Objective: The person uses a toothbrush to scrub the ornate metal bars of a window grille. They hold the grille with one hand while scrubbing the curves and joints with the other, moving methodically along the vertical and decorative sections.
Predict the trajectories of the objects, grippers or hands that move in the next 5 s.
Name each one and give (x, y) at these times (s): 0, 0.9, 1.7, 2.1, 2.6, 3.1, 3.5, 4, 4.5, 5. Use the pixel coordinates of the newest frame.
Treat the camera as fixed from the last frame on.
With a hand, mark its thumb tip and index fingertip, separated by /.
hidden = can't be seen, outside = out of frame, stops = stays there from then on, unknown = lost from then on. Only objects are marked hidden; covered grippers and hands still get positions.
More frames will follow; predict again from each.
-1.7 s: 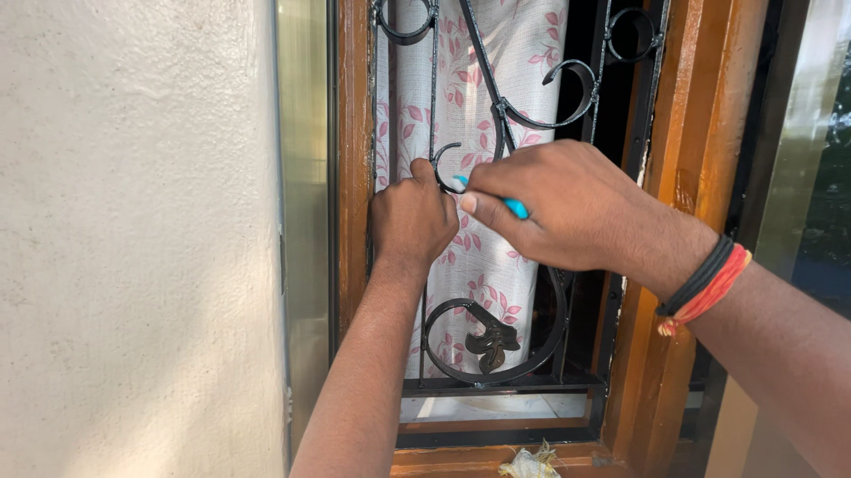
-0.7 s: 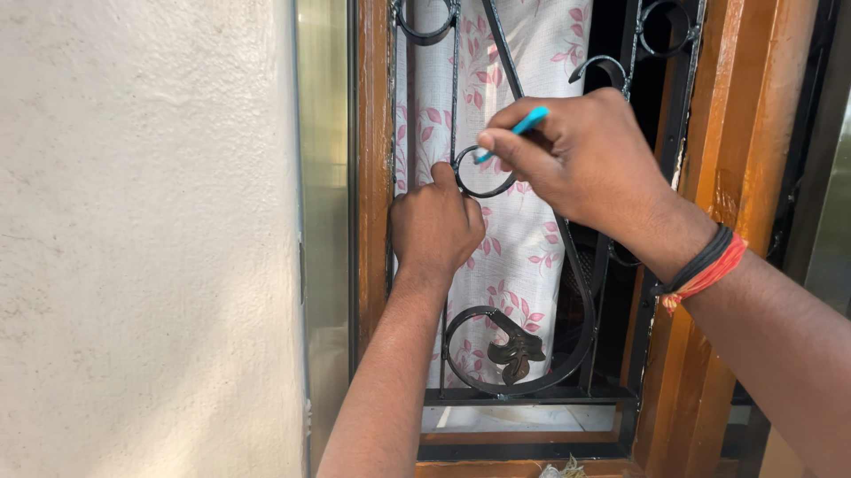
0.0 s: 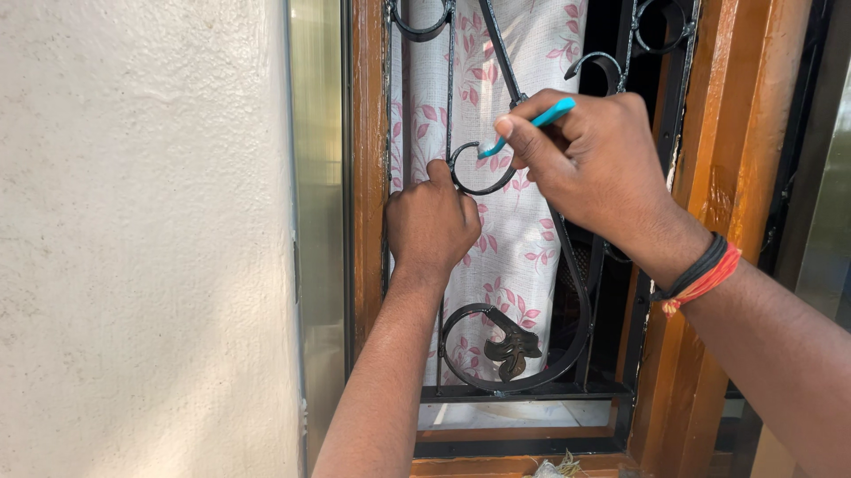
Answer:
blue toothbrush: (524, 127) (515, 129) (500, 161) (511, 192) (515, 211) (486, 235) (477, 228) (477, 230) (482, 237) (482, 220)
right hand: (500, 126)/(509, 136) (518, 131)/(512, 123) (487, 173)/(488, 169) (515, 219)/(508, 207) (524, 239)/(508, 205) (486, 289)/(480, 246) (475, 283)/(473, 239) (473, 288)/(472, 244) (485, 291)/(476, 248) (476, 266)/(472, 224)

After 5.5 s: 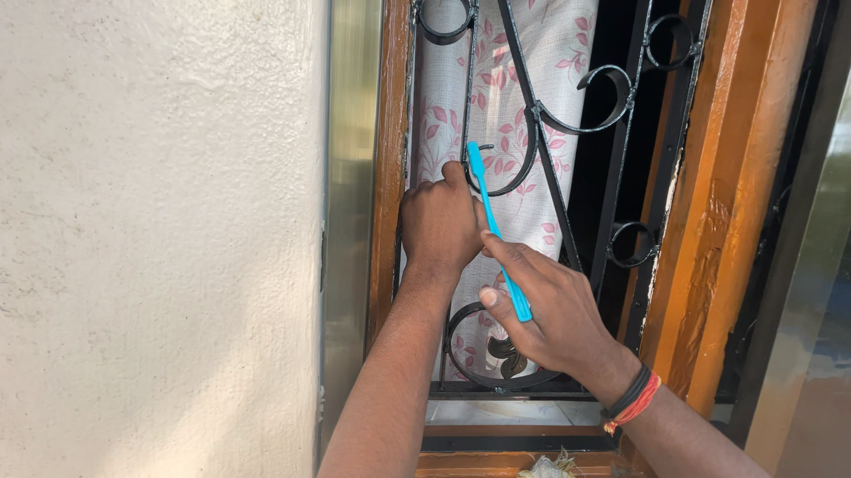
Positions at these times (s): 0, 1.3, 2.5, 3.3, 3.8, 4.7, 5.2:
blue toothbrush: (495, 230) (504, 189) (512, 205) (518, 215) (533, 198) (477, 235) (519, 276)
right hand: (483, 289)/(485, 238) (545, 203)/(514, 191) (551, 232)/(523, 210) (557, 246)/(530, 224) (542, 228)/(541, 197) (476, 284)/(474, 256) (524, 319)/(517, 290)

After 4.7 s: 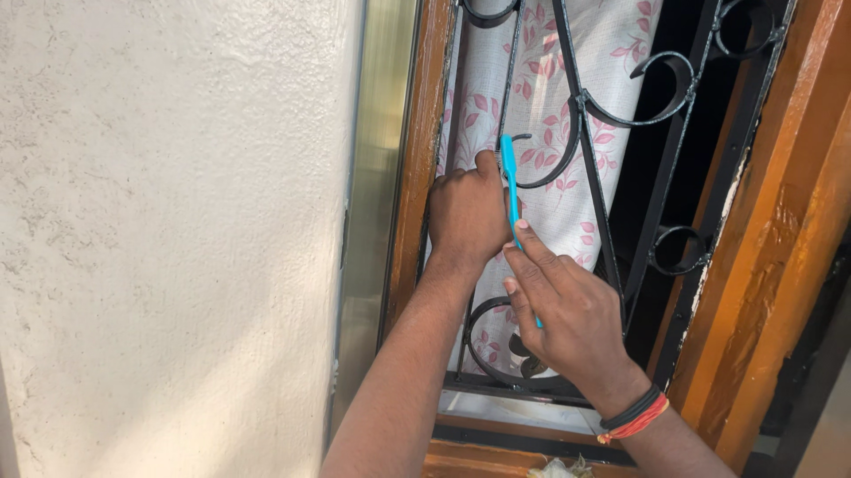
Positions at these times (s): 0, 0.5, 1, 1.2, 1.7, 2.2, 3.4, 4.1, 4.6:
blue toothbrush: (516, 228) (557, 276) (537, 242) (529, 233) (524, 239) (524, 238) (545, 80) outside (667, 79)
left hand: (506, 195)/(487, 176) (494, 201)/(486, 173) (485, 196)/(481, 173) (487, 190)/(482, 169) (487, 191)/(480, 165) (520, 196)/(481, 156) (511, 186)/(487, 166) (494, 179)/(484, 156) (494, 177)/(486, 159)
right hand: (509, 280)/(510, 251) (558, 322)/(554, 291) (567, 287)/(550, 249) (553, 273)/(533, 236) (538, 286)/(525, 241) (540, 287)/(526, 243) (531, 36)/(527, 47) outside (669, 31)/(656, 65)

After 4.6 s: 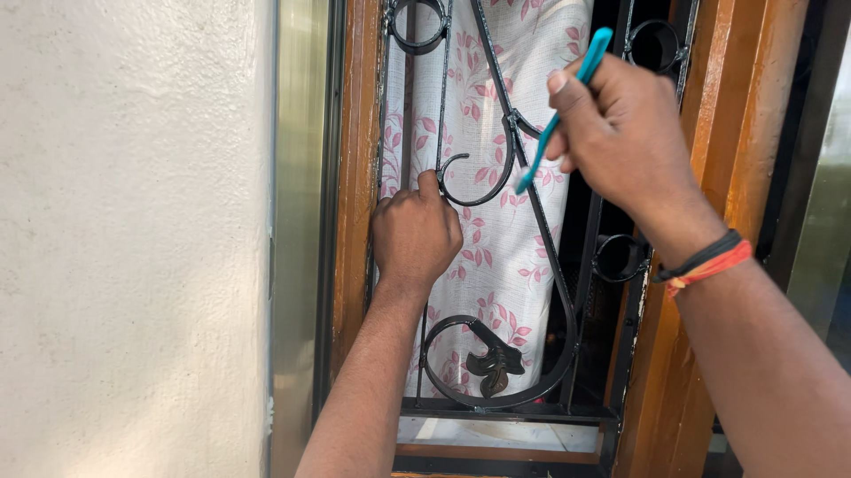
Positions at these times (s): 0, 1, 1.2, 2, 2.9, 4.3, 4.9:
blue toothbrush: (558, 114) (559, 211) (559, 206) (572, 214) (584, 181) (611, 310) (596, 423)
left hand: (436, 207)/(428, 190) (438, 219)/(426, 196) (440, 220)/(427, 195) (443, 223)/(427, 197) (443, 222)/(428, 197) (445, 223)/(429, 196) (448, 226)/(431, 204)
right hand: (550, 75)/(550, 103) (564, 224)/(548, 219) (569, 233)/(560, 225) (591, 245)/(575, 246) (601, 210)/(578, 208) (618, 331)/(601, 320) (604, 472)/(598, 440)

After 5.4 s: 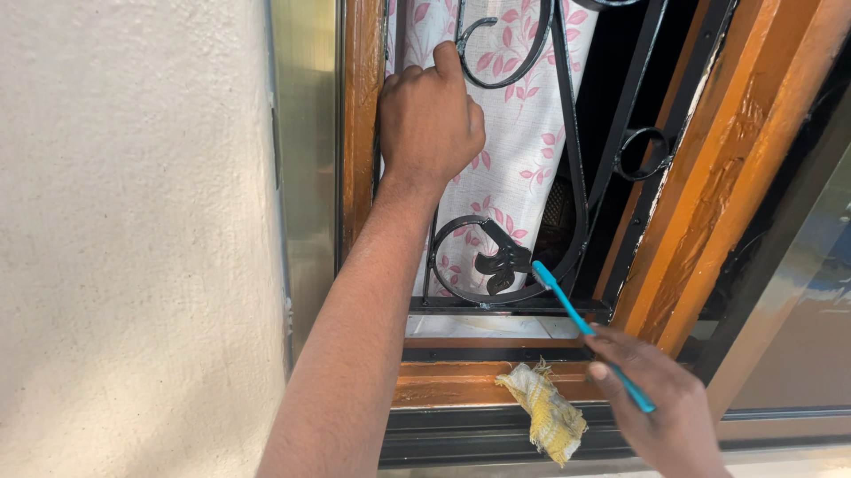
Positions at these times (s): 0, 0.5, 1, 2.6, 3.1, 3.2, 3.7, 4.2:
blue toothbrush: (589, 333) (556, 358) (534, 357) (552, 346) (554, 343) (550, 340) (513, 337) (485, 364)
left hand: (456, 100)/(442, 65) (458, 102)/(440, 62) (455, 101)/(438, 63) (470, 111)/(471, 125) (472, 106)/(470, 123) (476, 104)/(470, 119) stops
right hand: (595, 371)/(594, 346) (564, 371)/(561, 364) (546, 366)/(541, 357) (588, 360)/(565, 354) (590, 357)/(564, 346) (588, 356)/(562, 344) (498, 326)/(507, 324) (475, 311)/(478, 307)

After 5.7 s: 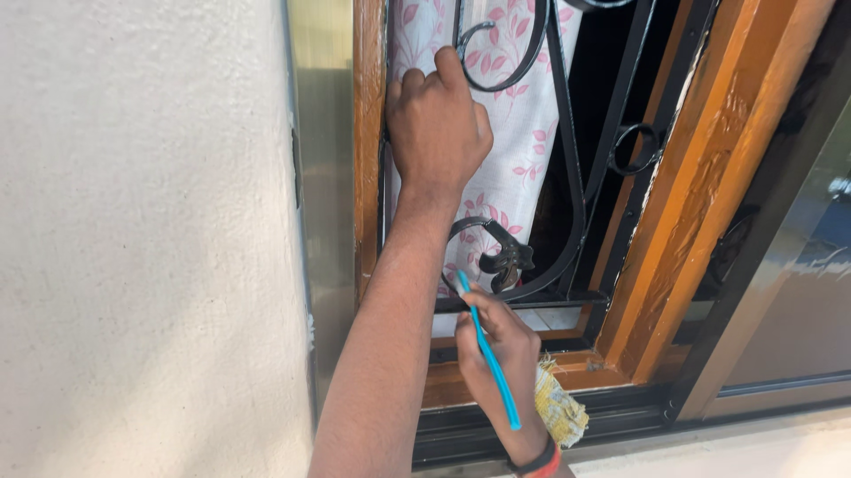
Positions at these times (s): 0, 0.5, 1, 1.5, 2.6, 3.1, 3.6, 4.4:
blue toothbrush: (487, 349) (474, 346) (474, 328) (479, 332) (479, 363) (479, 342) (485, 323) (496, 308)
left hand: (459, 102)/(444, 72) (458, 103)/(442, 69) (461, 103)/(444, 71) (459, 103)/(441, 67) (459, 106)/(441, 65) (460, 109)/(440, 63) (460, 104)/(439, 50) (460, 108)/(439, 52)
right hand: (469, 318)/(467, 298) (463, 310)/(460, 297) (457, 293)/(454, 283) (457, 296)/(457, 277) (464, 342)/(463, 323) (458, 313)/(454, 298) (459, 292)/(448, 284) (463, 284)/(455, 276)

